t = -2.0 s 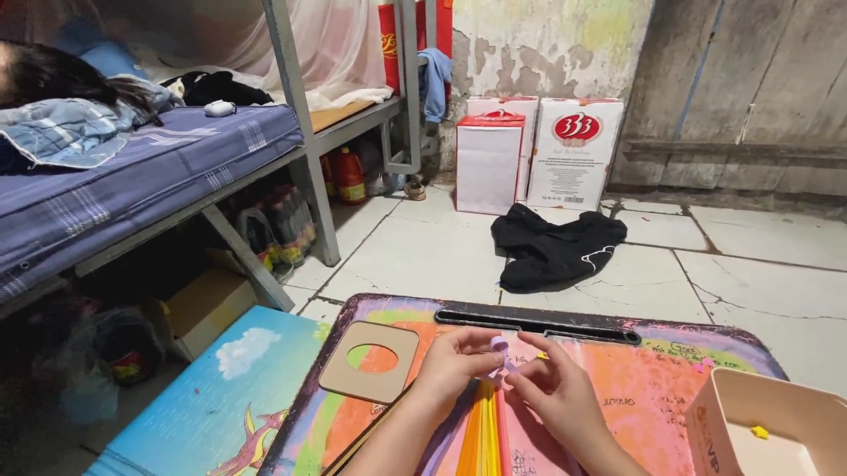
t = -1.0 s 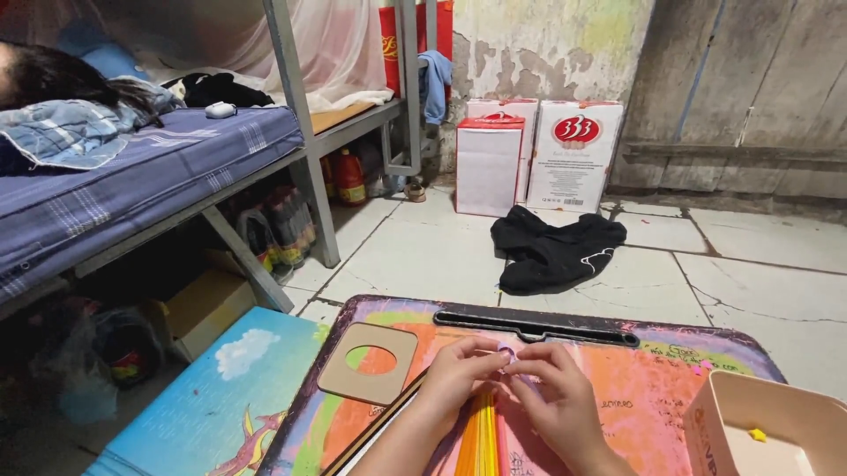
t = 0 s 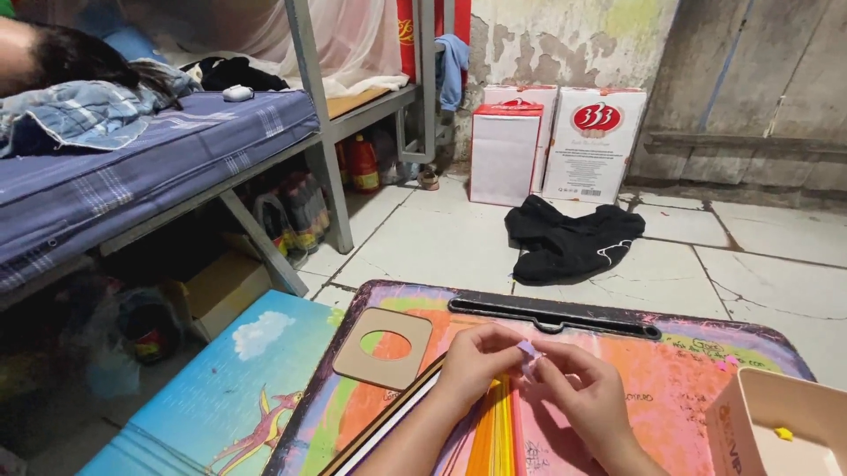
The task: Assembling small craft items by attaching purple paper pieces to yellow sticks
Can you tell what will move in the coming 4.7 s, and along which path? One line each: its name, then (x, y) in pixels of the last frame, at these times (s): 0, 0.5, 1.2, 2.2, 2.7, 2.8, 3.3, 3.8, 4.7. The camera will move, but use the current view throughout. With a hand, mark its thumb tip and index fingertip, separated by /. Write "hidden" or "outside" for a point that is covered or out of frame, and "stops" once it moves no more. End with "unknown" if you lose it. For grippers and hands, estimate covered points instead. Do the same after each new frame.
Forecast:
light purple paper strip: (528, 356) (528, 380) (544, 371) (536, 346) (535, 337) (539, 349) (543, 380) (535, 380) (543, 385)
left hand: (530, 351)/(529, 347) (537, 365)/(533, 360) (547, 385)/(548, 361) (536, 346)/(535, 339) (534, 340)/(533, 332) (537, 344)/(538, 337) (546, 354)/(543, 351) (536, 342)/(532, 337) (544, 351)/(542, 350)
right hand: (539, 363)/(530, 346) (542, 365)/(535, 372) (569, 345)/(562, 353) (531, 368)/(535, 332) (536, 358)/(540, 326) (543, 351)/(542, 330) (553, 345)/(545, 350) (532, 365)/(538, 331) (548, 348)/(543, 346)

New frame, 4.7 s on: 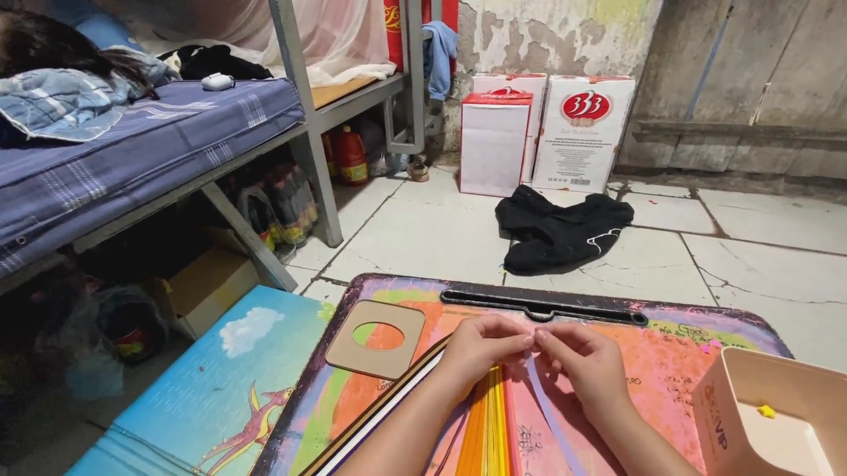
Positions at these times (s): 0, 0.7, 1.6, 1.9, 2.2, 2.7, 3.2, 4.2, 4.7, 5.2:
light purple paper strip: (533, 373) (533, 367) (533, 362) (534, 340) (540, 361) (542, 367) (541, 358) (532, 337) (518, 365) (531, 353)
right hand: (539, 337)/(534, 334) (533, 342)/(532, 329) (530, 346)/(525, 346) (536, 343)/(532, 346) (535, 342)/(531, 341) (534, 344)/(537, 357) (538, 340)/(535, 349) (528, 349)/(526, 329) (550, 336)/(540, 342) (539, 350)/(541, 358)

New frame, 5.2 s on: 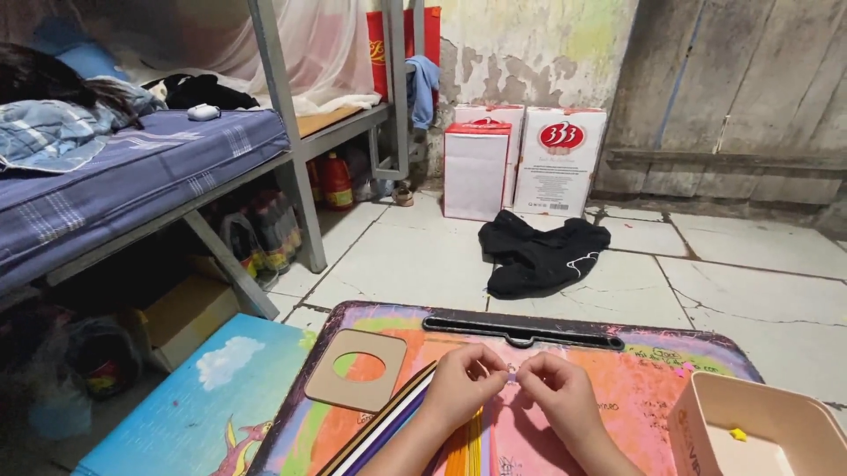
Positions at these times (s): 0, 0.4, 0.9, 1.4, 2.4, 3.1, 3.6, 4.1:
light purple paper strip: (511, 378) (511, 373) (493, 406) (505, 401) (507, 405) (515, 401) (539, 398) (525, 403)
right hand: (519, 375)/(521, 383) (517, 376)/(518, 385) (536, 357)/(531, 364) (527, 366)/(518, 370) (516, 379)/(518, 389) (512, 383)/(505, 375) (511, 378)/(514, 373) (520, 383)/(514, 383)

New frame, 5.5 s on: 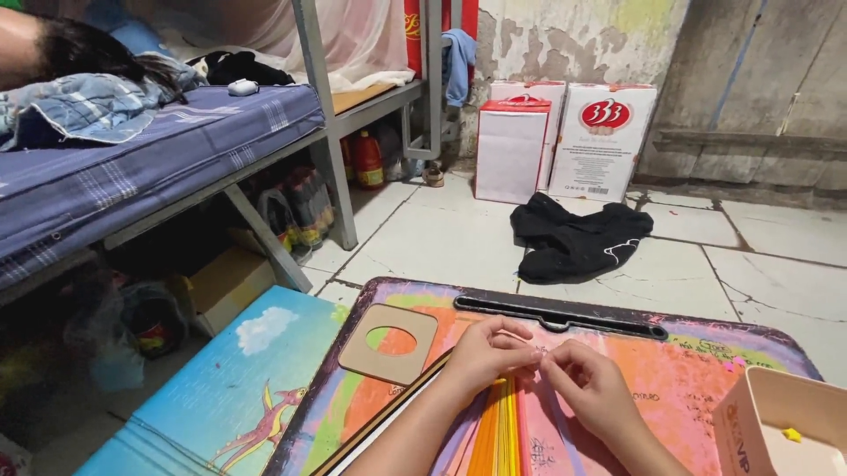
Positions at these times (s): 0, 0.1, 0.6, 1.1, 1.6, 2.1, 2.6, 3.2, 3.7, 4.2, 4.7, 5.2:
light purple paper strip: (548, 389) (548, 388) (543, 388) (542, 385) (543, 389) (554, 397) (553, 398) (553, 391) (551, 381) (551, 378) (566, 374) (547, 380)
left hand: (540, 354)/(531, 340) (542, 354)/(530, 339) (539, 352)/(525, 338) (540, 352)/(524, 337) (547, 352)/(533, 346) (539, 368)/(533, 348) (541, 367)/(532, 355) (548, 363)/(538, 353) (551, 361)/(546, 353) (544, 353)/(536, 346) stops
right hand: (545, 363)/(541, 372) (544, 363)/(540, 372) (540, 368)/(541, 380) (546, 366)/(541, 367) (546, 362)/(546, 346) (551, 369)/(545, 366) (547, 368)/(545, 379) (550, 363)/(552, 379) (553, 364)/(550, 377) (551, 364)/(545, 358) (545, 363)/(544, 353) (549, 363)/(542, 362)

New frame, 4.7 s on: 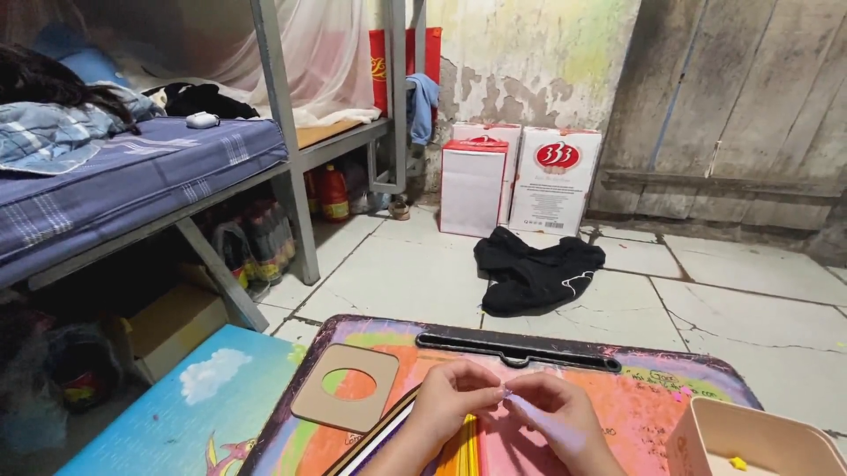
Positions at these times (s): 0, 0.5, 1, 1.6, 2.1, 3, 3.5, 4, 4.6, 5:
light purple paper strip: (527, 411) (508, 418) (513, 422) (509, 428) (490, 427) (508, 418) (503, 413) (505, 411) (506, 398) (508, 431)
right hand: (506, 400)/(505, 390) (510, 401)/(503, 400) (508, 406)/(503, 414) (508, 407)/(506, 407) (514, 401)/(512, 400) (510, 404)/(510, 417) (505, 401)/(507, 416) (503, 408)/(496, 400) (503, 410)/(505, 403) (503, 413)/(498, 413)

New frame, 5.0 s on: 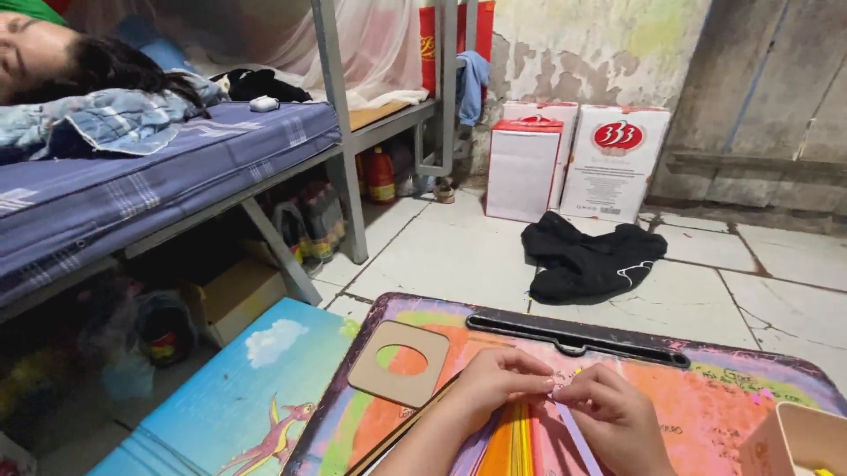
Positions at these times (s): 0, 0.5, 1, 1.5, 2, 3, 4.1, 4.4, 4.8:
light purple paper strip: (566, 418) (555, 405) (559, 413) (559, 413) (561, 382) (575, 422) (573, 415) (558, 386) (565, 390)
right hand: (561, 400)/(556, 400) (561, 392)/(555, 403) (557, 400)/(555, 410) (562, 398)/(551, 396) (565, 390)/(560, 371) (568, 390)/(563, 402) (568, 394)/(558, 385) (565, 397)/(557, 385) (565, 397)/(566, 390)

